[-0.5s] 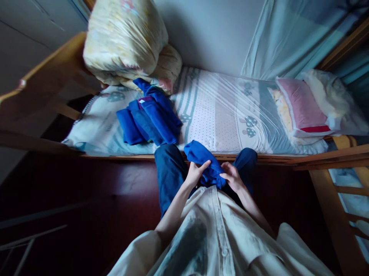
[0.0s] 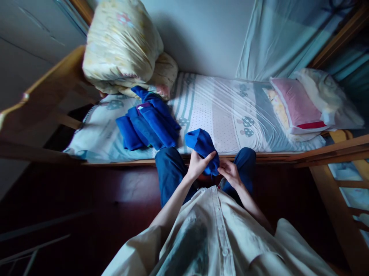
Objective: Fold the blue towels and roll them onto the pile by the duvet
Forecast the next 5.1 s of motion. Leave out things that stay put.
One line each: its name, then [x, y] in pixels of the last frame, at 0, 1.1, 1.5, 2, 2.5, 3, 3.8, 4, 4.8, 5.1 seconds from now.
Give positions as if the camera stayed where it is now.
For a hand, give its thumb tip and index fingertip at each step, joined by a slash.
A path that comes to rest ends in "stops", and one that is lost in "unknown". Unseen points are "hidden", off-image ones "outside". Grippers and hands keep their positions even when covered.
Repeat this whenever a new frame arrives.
blue towel: [203, 150] [216, 167] [218, 167] [200, 153] [200, 137] [233, 135] [232, 100] [231, 100] [226, 129] [223, 124]
left hand: [215, 150]/[207, 152] [209, 154]/[215, 154] [202, 147]/[205, 149] [152, 114]/[159, 117] [106, 98]/[131, 95] [130, 102]/[139, 108] [173, 88]/[176, 89] [175, 103]/[180, 103] [184, 145]/[184, 147] [204, 135]/[204, 132]
right hand: [217, 167]/[217, 165] [214, 154]/[213, 156] [213, 157]/[214, 160] [229, 171]/[229, 169] [262, 148]/[262, 148] [304, 136]/[302, 136] [288, 106]/[283, 103] [279, 114]/[274, 111] [260, 145]/[258, 145] [242, 135]/[240, 134]

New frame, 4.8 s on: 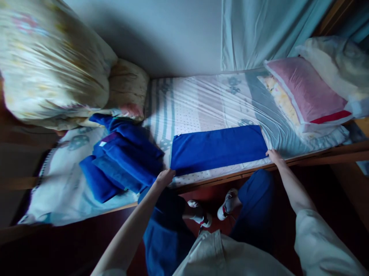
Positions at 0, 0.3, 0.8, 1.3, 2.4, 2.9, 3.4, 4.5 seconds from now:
blue towel: [219, 150] [212, 143] stops
left hand: [172, 174]/[173, 175] [194, 158]/[193, 152] [199, 161]/[197, 151] [200, 160]/[197, 151] [201, 153]/[202, 146] [202, 148]/[199, 140] [198, 149]/[195, 142] [203, 152]/[201, 143]
right hand: [267, 155]/[264, 155] [241, 148]/[239, 145] [211, 154]/[211, 146] [255, 144]/[258, 139] [212, 155]/[214, 146] [212, 155]/[214, 146] [211, 155]/[213, 146] [251, 128]/[254, 123]

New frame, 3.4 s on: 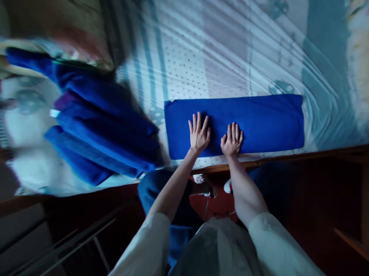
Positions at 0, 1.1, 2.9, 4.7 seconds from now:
blue towel: [235, 125] [235, 125] [246, 130] hidden
left hand: [206, 127]/[202, 114] [214, 131]/[211, 118] [232, 113]/[234, 107] unknown
right hand: [224, 136]/[228, 123] [288, 100]/[295, 91] unknown

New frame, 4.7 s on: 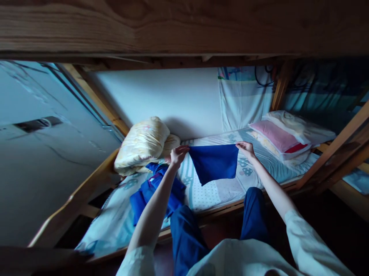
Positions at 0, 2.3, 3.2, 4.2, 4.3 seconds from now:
blue towel: [214, 162] [217, 180] [217, 181] [218, 185] [218, 185]
right hand: [234, 144]/[236, 144] [235, 191]/[234, 192] [232, 186]/[232, 187] [226, 165]/[225, 164] [226, 165]/[226, 164]

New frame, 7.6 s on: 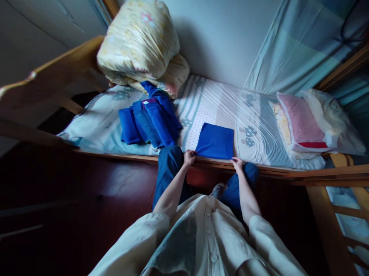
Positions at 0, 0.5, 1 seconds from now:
left hand: [195, 155]/[197, 153] [198, 148]/[197, 149] [197, 149]/[196, 150]

